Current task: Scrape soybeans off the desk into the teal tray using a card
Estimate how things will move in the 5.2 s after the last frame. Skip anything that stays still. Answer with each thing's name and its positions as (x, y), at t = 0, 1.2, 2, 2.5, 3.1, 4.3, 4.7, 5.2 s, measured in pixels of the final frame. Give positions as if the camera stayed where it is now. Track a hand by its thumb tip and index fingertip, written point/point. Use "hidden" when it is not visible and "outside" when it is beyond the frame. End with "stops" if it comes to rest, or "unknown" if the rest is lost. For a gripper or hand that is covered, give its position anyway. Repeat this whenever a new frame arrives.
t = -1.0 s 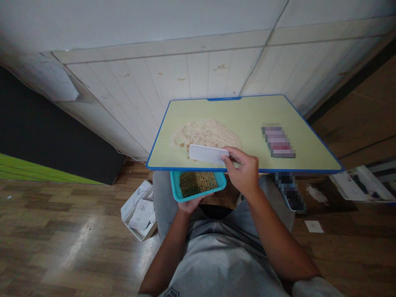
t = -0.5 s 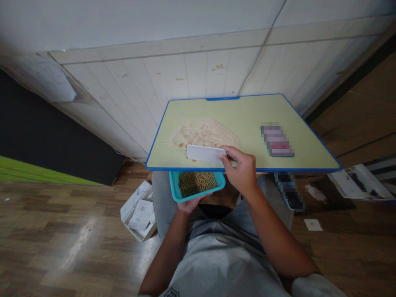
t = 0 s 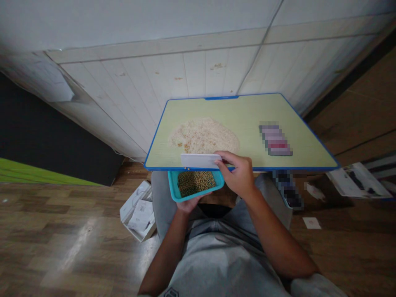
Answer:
white card: (201, 160) (216, 157) (203, 158) (192, 152) (203, 144) (207, 141) stops
right hand: (216, 160)/(209, 159) (231, 158)/(227, 156) (219, 159)/(213, 157) (205, 154)/(198, 150) (215, 146)/(209, 142) (220, 145)/(214, 140) stops

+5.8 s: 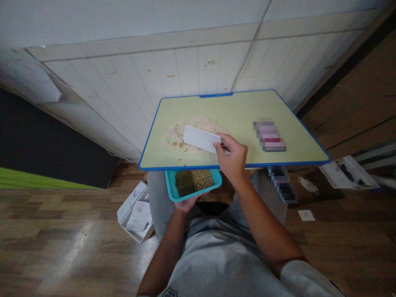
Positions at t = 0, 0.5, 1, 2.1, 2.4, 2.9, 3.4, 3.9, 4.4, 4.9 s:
white card: (202, 139) (204, 136) (196, 143) (191, 149) (188, 151) (185, 155) (186, 154) (163, 144) (160, 153) (173, 151)
teal tray of beans: (194, 182) (195, 182) (194, 182) (194, 182) (193, 182) (193, 182) (189, 180) (179, 182) (174, 183) (175, 184)
left hand: (175, 180)/(187, 170) (175, 180)/(188, 170) (176, 180)/(188, 169) (176, 180)/(188, 169) (176, 179)/(189, 169) (176, 179)/(187, 169) (173, 180)/(184, 170) (163, 182)/(174, 171) (155, 184)/(170, 173) (160, 184)/(172, 172)
right hand: (215, 143)/(210, 139) (217, 141)/(212, 135) (209, 145)/(203, 141) (204, 150)/(198, 146) (202, 151)/(196, 149) (200, 155)/(193, 153) (200, 154)/(194, 151) (176, 144)/(167, 141) (176, 149)/(167, 149) (188, 153)/(180, 149)

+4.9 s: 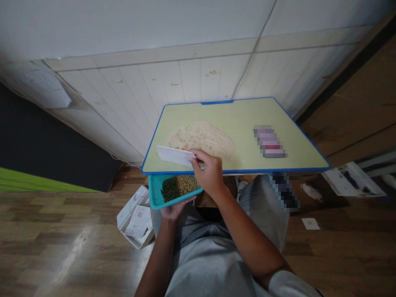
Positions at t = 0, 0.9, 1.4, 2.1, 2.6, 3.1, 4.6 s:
white card: (176, 156) (187, 148) (196, 143) (198, 143) stops
teal tray of beans: (176, 188) (185, 189) (190, 189) stops
left hand: (161, 188)/(173, 177) (170, 186)/(182, 179) (176, 185)/(188, 180) stops
right hand: (190, 158)/(182, 154) (199, 150)/(192, 145) (209, 146)/(202, 142) (211, 147)/(205, 143) stops

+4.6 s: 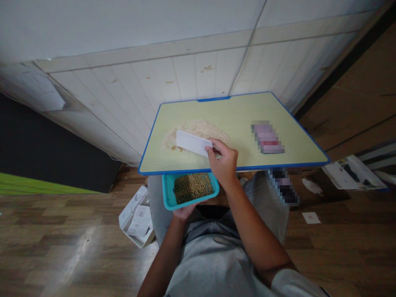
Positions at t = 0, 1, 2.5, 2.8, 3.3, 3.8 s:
white card: (194, 144) (194, 144) (217, 134) (224, 139) (217, 141) (217, 144)
right hand: (207, 147)/(201, 144) (207, 147)/(202, 144) (228, 137)/(225, 132) (236, 142)/(232, 136) (230, 143)/(225, 137) (230, 147)/(225, 141)

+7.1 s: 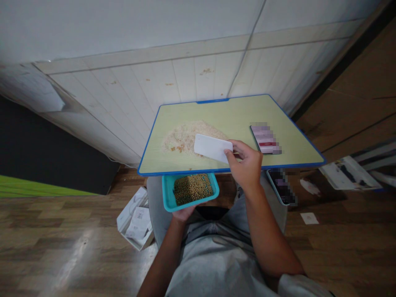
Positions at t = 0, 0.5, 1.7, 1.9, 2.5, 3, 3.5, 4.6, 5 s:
white card: (213, 148) (213, 148) (211, 150) (212, 150) (202, 162) (211, 139) (188, 139) (181, 143) (174, 145)
right hand: (226, 150)/(221, 145) (226, 151)/(221, 145) (225, 152)/(220, 147) (225, 152)/(220, 148) (216, 160)/(211, 157) (223, 142)/(219, 137) (200, 139)/(191, 135) (194, 139)/(185, 137) (188, 141)/(179, 142)

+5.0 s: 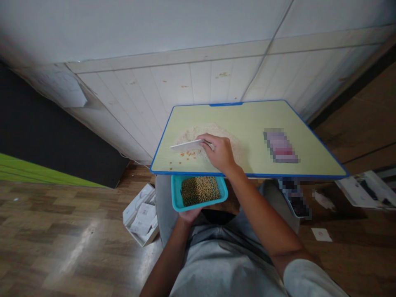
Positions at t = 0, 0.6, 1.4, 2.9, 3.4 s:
white card: (188, 145) (187, 151) (175, 156) (190, 152) (204, 149)
teal tray of beans: (199, 191) (198, 191) (188, 189) (191, 190) (192, 190)
left hand: (182, 185)/(194, 179) (180, 186)/(193, 177) (171, 188)/(183, 177) (177, 186)/(189, 177) (177, 186)/(192, 177)
right hand: (201, 143)/(192, 142) (200, 148)/(191, 149) (189, 155)/(180, 153) (200, 157)/(194, 151) (215, 154)/(208, 148)

